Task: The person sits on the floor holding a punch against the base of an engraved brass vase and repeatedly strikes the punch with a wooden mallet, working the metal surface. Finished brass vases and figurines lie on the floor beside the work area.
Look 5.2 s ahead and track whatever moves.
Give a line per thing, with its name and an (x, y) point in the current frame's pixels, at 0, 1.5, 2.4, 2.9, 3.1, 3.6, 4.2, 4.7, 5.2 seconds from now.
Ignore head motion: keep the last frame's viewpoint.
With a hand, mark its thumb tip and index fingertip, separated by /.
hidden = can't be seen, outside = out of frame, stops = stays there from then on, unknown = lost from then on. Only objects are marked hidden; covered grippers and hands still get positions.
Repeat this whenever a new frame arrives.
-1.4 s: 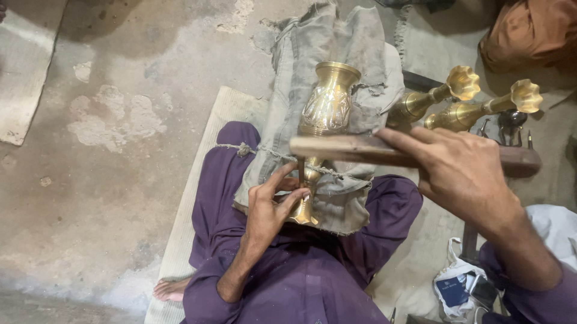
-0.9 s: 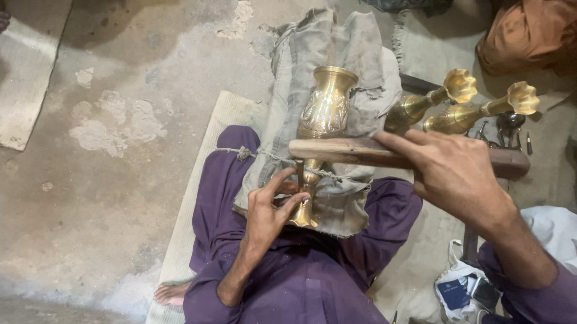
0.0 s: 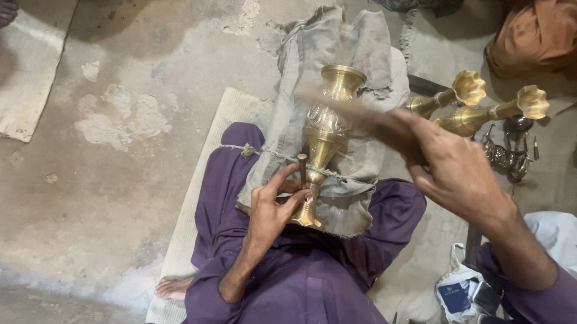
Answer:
flat wooden mallet: (392, 129) (390, 130) (392, 132) (389, 131) (389, 133) (403, 146) (415, 156) (413, 156) (390, 133)

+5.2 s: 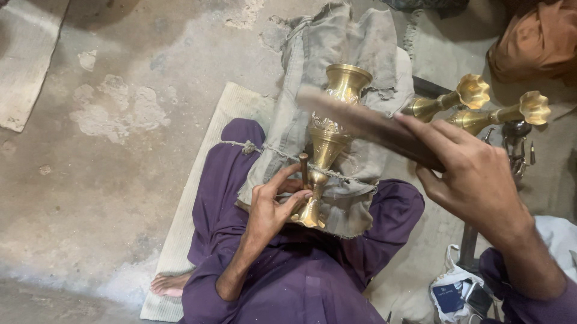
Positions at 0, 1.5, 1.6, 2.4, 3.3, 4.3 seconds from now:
flat wooden mallet: (395, 135) (412, 167) (393, 163) (405, 166) (398, 181) (395, 164)
small metal punch: (305, 171) (299, 174) (302, 174) (324, 178) (318, 174) (309, 165)
left hand: (309, 193)/(299, 165) (304, 192)/(296, 162) (307, 193)/(301, 162) (316, 198)/(325, 169) (314, 197)/(315, 167) (310, 184)/(309, 154)
right hand: (414, 165)/(398, 121) (413, 177)/(394, 145) (391, 195)/(391, 165) (398, 202)/(406, 165) (415, 203)/(396, 162) (357, 210)/(368, 199)

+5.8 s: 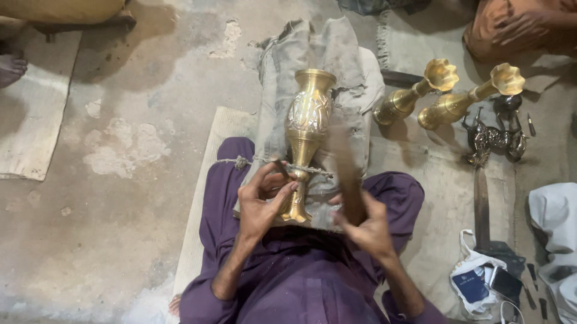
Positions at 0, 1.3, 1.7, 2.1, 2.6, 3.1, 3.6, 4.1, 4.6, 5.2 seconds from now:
flat wooden mallet: (348, 178) (384, 175) (390, 182) (387, 175) (392, 177) (401, 176) (398, 173) (393, 168) (390, 154) (400, 165)
small metal punch: (284, 172) (310, 172) stops
left hand: (293, 185)/(283, 161) (304, 186)/(306, 162) stops
right hand: (332, 214)/(337, 199) (399, 195)/(391, 160) (404, 196)/(390, 160) (404, 196)/(394, 160) (407, 192)/(392, 157) (408, 186)/(388, 152) (405, 181)/(389, 149) (404, 179)/(393, 143) (405, 175)/(393, 142) (409, 178)/(390, 143)

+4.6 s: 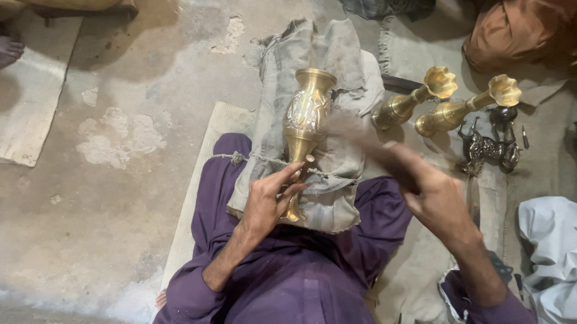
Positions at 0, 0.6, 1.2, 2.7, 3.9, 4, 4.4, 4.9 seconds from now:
flat wooden mallet: (388, 157) (396, 169) (399, 166) (392, 164) (391, 156) (385, 136) (391, 159) (379, 151)
right hand: (401, 179)/(391, 145) (405, 183)/(388, 147) (408, 176)/(388, 144) (401, 172)/(389, 138) (397, 166)/(382, 136) (394, 167)/(383, 131) (398, 171)/(382, 136) (393, 175)/(385, 132)

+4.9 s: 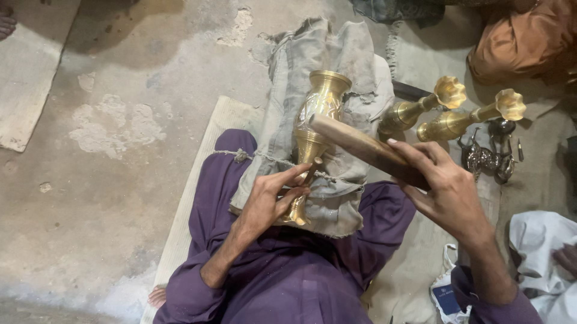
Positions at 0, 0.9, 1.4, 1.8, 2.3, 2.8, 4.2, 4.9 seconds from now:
flat wooden mallet: (388, 157) (390, 147) (391, 148) (404, 170) (400, 171) (397, 157) (396, 169) (386, 153)
small metal punch: (312, 172) (308, 172) (306, 174) (306, 174) (305, 176) (304, 175) (298, 177) (297, 175)
left hand: (306, 193)/(309, 163) (305, 193)/(305, 164) (305, 195)/(304, 165) (304, 195)/(304, 165) (303, 195)/(302, 165) (302, 195)/(301, 166) (300, 196)/(297, 167) (297, 197)/(294, 167)
right hand: (399, 182)/(396, 139) (406, 181)/(394, 143) (405, 182)/(394, 143) (405, 186)/(391, 146) (403, 184)/(392, 144) (403, 183)/(390, 143) (400, 179)/(385, 142) (403, 174)/(383, 137)

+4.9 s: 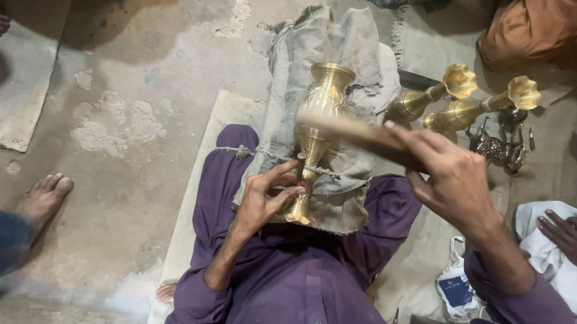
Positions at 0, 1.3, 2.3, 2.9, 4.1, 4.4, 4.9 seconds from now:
flat wooden mallet: (392, 146) (408, 157) (383, 137) (381, 133) (407, 155) (401, 152) (388, 153)
right hand: (410, 167)/(389, 129) (406, 170)/(388, 132) (407, 166)/(385, 125) (407, 166)/(384, 128) (405, 165)/(380, 137) stops

